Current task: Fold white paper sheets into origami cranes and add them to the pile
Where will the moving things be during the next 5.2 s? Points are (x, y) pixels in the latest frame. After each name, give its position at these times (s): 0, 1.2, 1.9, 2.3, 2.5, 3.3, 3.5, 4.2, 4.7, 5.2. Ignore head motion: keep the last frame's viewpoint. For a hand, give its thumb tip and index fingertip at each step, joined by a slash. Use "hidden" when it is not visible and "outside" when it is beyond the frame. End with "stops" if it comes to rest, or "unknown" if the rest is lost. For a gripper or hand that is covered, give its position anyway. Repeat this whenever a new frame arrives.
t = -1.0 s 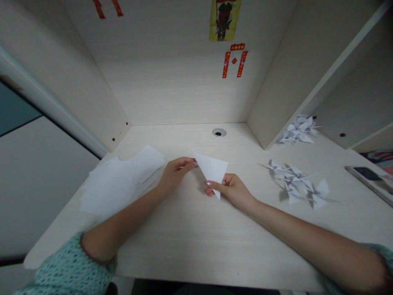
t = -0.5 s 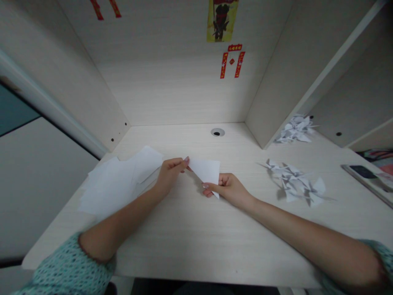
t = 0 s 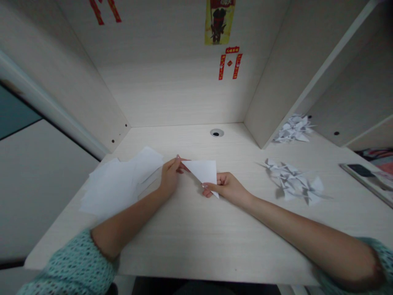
white square of origami paper: (204, 171) (203, 170) (201, 172) (203, 171) (204, 169) (199, 165) (201, 166) (201, 169) (199, 166) (200, 161)
left hand: (179, 155)/(187, 164) (197, 168)/(194, 178) (198, 168)/(191, 152) (210, 191)/(198, 152) (209, 186)/(202, 155) (187, 159)/(191, 165) (188, 161)/(190, 169) (190, 162)/(190, 172) (187, 160)/(190, 165) (185, 159)/(190, 171)
right hand: (202, 186)/(203, 189) (214, 169)/(209, 173) (210, 173)/(211, 176) (207, 175)/(209, 178) (208, 175)/(208, 179) (215, 170)/(221, 177) (219, 167)/(223, 174) (217, 168)/(214, 167) (217, 175)/(210, 165) (214, 172)/(212, 170)

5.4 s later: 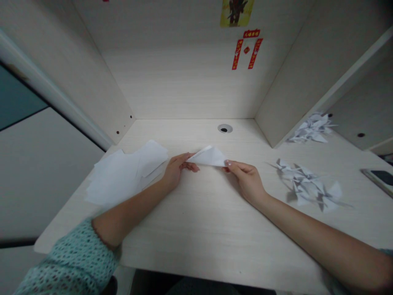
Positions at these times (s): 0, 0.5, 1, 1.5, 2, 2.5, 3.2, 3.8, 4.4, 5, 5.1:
white square of origami paper: (208, 157) (207, 163) (207, 168) (207, 168) (209, 176) (209, 176) (208, 178) (206, 180) (204, 165) (203, 162) (201, 161)
left hand: (190, 154)/(199, 160) (203, 165)/(202, 151) (201, 164)/(198, 154) (200, 163)/(199, 154) (205, 171)/(208, 161) (205, 170)/(207, 159) (207, 170)/(205, 157) (209, 170)/(210, 171) (197, 156)/(199, 163) (195, 155)/(195, 163) (194, 153)/(194, 162)
right hand: (226, 164)/(223, 165) (221, 169)/(218, 166) (220, 169)/(219, 162) (220, 169)/(218, 164) (216, 177)/(213, 162) (216, 176)/(212, 164) (216, 175)/(210, 166) (215, 176)/(209, 167) (217, 169)/(218, 159) (200, 162)/(201, 169) (200, 162)/(204, 172)

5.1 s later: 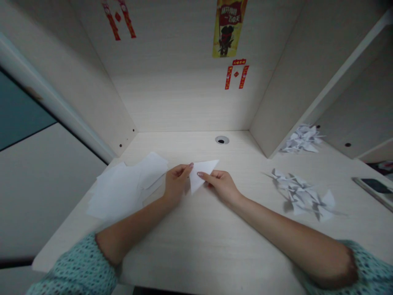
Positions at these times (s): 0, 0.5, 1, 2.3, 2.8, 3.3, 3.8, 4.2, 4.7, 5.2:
white square of origami paper: (200, 173) (199, 171) (199, 171) (201, 170) (204, 170) (200, 167) (202, 170) (197, 183) (195, 186) (193, 184)
left hand: (193, 165)/(194, 174) (191, 165)/(194, 169) (195, 169)/(192, 181) (202, 175)/(195, 186) (203, 176)/(196, 187) (200, 173)/(197, 182) (204, 177)/(200, 184) (197, 168)/(194, 180) (198, 170)/(199, 175) (194, 167)/(197, 170)
right hand: (200, 174)/(204, 183) (201, 173)/(205, 182) (201, 173)/(206, 182) (215, 159)/(218, 166) (221, 158)/(223, 168) (213, 163)/(211, 169) (206, 169)/(210, 180) (200, 176)/(208, 186) (198, 179)/(211, 188) (197, 179)/(213, 187)

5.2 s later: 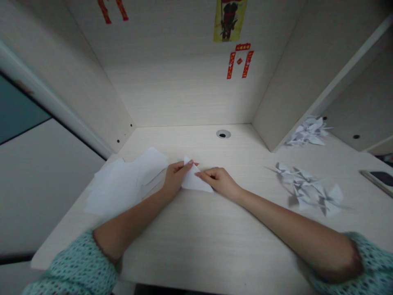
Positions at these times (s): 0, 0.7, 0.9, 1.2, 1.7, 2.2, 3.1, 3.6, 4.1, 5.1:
white square of origami paper: (193, 179) (189, 169) (191, 168) (195, 168) (199, 172) (196, 175) (194, 176) (194, 176) (201, 165) (197, 165)
left hand: (194, 162)/(197, 165) (183, 156)/(187, 158) (183, 156)/(186, 163) (185, 157)/(183, 171) (194, 162)/(196, 163) (199, 167)/(198, 167) (187, 158)/(189, 155) (185, 157)/(185, 160) (194, 162)/(198, 168) (192, 159)/(194, 166)
right hand: (197, 174)/(214, 183) (203, 168)/(213, 178) (205, 165)/(217, 174) (212, 158)/(218, 170) (207, 165)/(206, 165) (200, 173)/(202, 174) (200, 173)/(203, 177) (200, 173)/(203, 178) (207, 164)/(206, 158) (200, 176)/(201, 160)

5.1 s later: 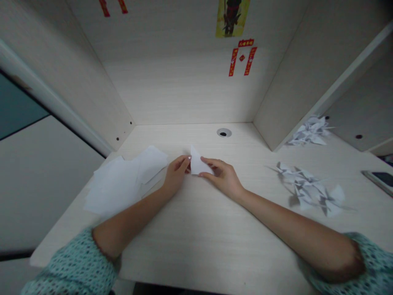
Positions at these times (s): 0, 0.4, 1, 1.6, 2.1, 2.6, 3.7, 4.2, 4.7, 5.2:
white square of origami paper: (198, 164) (196, 157) (198, 162) (202, 158) (201, 158) (204, 155) (202, 169) stops
left hand: (192, 158)/(194, 165) (191, 158)/(197, 164) (193, 158)/(195, 166) (191, 158)/(190, 169) (188, 157)/(191, 161) (193, 160)/(196, 168) (200, 168)/(200, 159) (200, 170)/(200, 158) (198, 167)/(199, 159) (198, 167)/(199, 159)
right hand: (200, 175)/(201, 159) (205, 167)/(201, 160) (207, 162)/(210, 166) (217, 155)/(221, 151) (207, 169)/(205, 158) (209, 163)/(208, 163) (212, 160)/(211, 156) stops

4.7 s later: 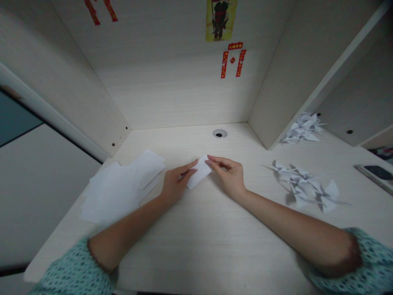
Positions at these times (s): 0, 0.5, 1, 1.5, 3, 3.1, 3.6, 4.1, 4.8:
white square of origami paper: (200, 172) (199, 172) (198, 167) (200, 167) (198, 165) (198, 165) (200, 166) (200, 166) (196, 165)
left hand: (195, 170)/(196, 161) (194, 170)/(195, 162) (191, 168)/(189, 158) (192, 168)/(192, 159) (198, 171)/(196, 179) (199, 172)/(198, 179) (201, 173)/(198, 180) (201, 173)/(198, 180) (200, 172)/(200, 172)
right hand: (208, 162)/(207, 158) (209, 162)/(207, 158) (199, 171)/(201, 169) (197, 172)/(201, 178) (201, 168)/(206, 176) (201, 168)/(206, 176) (211, 157)/(212, 165) (212, 157)/(213, 162) (203, 165)/(202, 171)

